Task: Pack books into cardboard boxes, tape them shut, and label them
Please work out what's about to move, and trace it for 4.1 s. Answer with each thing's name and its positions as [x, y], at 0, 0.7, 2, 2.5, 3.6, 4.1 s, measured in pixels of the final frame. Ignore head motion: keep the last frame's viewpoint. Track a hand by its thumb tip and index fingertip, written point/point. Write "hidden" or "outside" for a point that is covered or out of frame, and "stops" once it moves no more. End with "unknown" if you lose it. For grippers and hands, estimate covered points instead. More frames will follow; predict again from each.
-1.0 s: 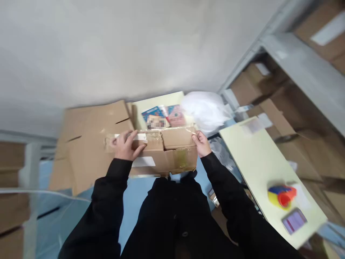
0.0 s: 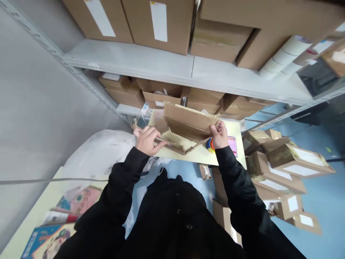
brown cardboard box with white labels: [181, 132] [181, 126] [184, 136] [184, 134] [187, 138] [186, 139]
left hand: [165, 142]/[158, 140] [177, 137]/[176, 139] [166, 137]/[162, 126] [170, 133]/[168, 123] [185, 155]/[183, 135] [185, 153]/[183, 137]
right hand: [211, 127]/[214, 126] [210, 121]/[213, 122] [207, 132]/[205, 127] [204, 136]/[201, 128] [202, 141]/[204, 134] [209, 143]/[209, 144]

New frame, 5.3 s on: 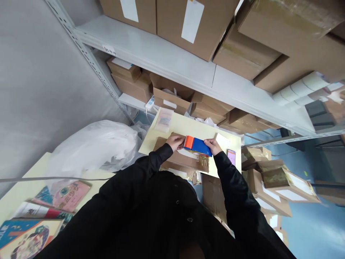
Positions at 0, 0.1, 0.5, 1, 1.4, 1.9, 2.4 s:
brown cardboard box with white labels: [183, 157] [183, 157] [183, 157] [187, 156] [192, 153] [199, 151] [198, 151]
orange and blue tape dispenser: [197, 145] [197, 145] [208, 153] [208, 154] [210, 153] [230, 161] [226, 160]
left hand: [186, 137]/[185, 139] [186, 139]/[183, 140] [160, 137]/[157, 139] [169, 143]/[165, 137] [177, 165]/[189, 140] [176, 163]/[187, 140] [208, 175]/[213, 151]
right hand: [204, 141]/[208, 148] [202, 141]/[205, 148] [210, 147]/[216, 154] [211, 148]/[218, 157] [212, 149]/[218, 157] [231, 157]/[236, 164] [226, 157]/[229, 163]

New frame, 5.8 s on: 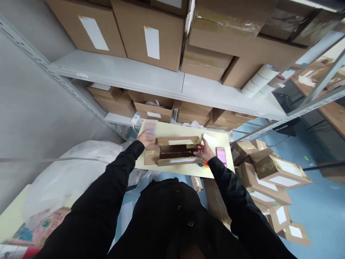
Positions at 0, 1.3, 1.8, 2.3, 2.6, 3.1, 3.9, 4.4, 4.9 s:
brown cardboard box with white labels: [177, 151] [177, 145] [176, 150] [176, 149] [175, 149] [178, 146] stops
book in translucent white wrapping: [150, 129] [150, 129] [150, 129] [150, 129] [150, 129] [150, 129] [149, 129] [148, 129] [139, 123]
left hand: [154, 141]/[152, 132] [167, 165]/[159, 142] [163, 166]/[156, 142] [163, 164]/[156, 139] [162, 165]/[153, 140] [164, 160]/[156, 140] [146, 136]/[142, 134] [144, 136]/[144, 133] [130, 129]/[132, 125]
right hand: [193, 152]/[202, 137] [192, 148]/[191, 130] [191, 148]/[193, 136] unknown

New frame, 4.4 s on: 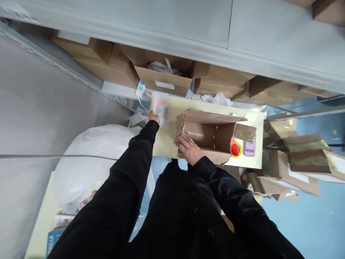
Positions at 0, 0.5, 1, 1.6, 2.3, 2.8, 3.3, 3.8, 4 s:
brown cardboard box with white labels: [207, 137] [208, 138] [213, 151] [207, 139] [204, 137] [204, 137] [204, 139] [204, 141] [203, 143]
orange and blue tape dispenser: [235, 148] [235, 148] [235, 148] [246, 158] [264, 180] stops
book in translucent white wrapping: [160, 108] [153, 116] [219, 135] [208, 143] [204, 142] stops
left hand: [157, 118]/[156, 113] [140, 122]/[142, 114] [197, 129]/[204, 124] [192, 136]/[192, 126] [176, 136]/[175, 139] [176, 137]/[173, 137] [174, 138]/[171, 138] [174, 140]/[171, 139] [174, 141]/[171, 140]
right hand: [180, 152]/[175, 144] [180, 154]/[174, 144] [207, 177]/[203, 163] [238, 157]/[244, 145] [243, 133]/[246, 131] unknown

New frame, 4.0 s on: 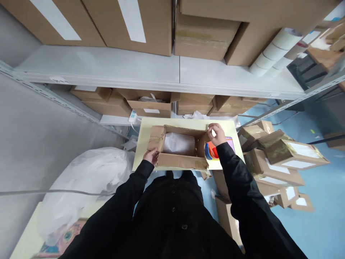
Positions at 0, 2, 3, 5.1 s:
orange and blue tape dispenser: [211, 151] [211, 151] [212, 144] [191, 150]
left hand: [158, 149]/[156, 148] [165, 149]/[159, 137] [176, 158]/[175, 138] [160, 143]/[159, 139]
right hand: [207, 133]/[208, 132] [199, 144]/[196, 138] [213, 151]/[216, 150] [200, 137]/[211, 144]

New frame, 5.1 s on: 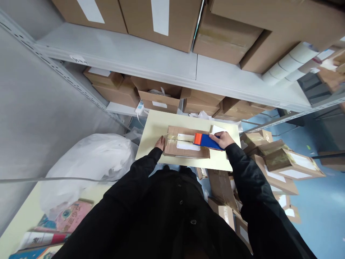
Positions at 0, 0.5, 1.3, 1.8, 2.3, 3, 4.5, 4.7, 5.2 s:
orange and blue tape dispenser: [208, 141] [209, 141] [222, 145] [225, 148] [218, 146] [215, 157] [219, 148] [219, 148] [222, 149]
left hand: [167, 136]/[166, 132] [182, 157]/[181, 134] [189, 158]/[183, 133] [212, 160]/[210, 140] [211, 163]/[209, 146] [208, 156]/[206, 135] [173, 136]/[171, 137] [172, 136]/[172, 137] [165, 135]/[172, 137]
right hand: [209, 135]/[218, 142] [208, 136]/[217, 143] [222, 142]/[226, 148] [226, 144]/[229, 151] [215, 142]/[217, 144] [216, 157]/[218, 161] [211, 153]/[214, 152] [212, 154]/[217, 149] [201, 163]/[209, 141]

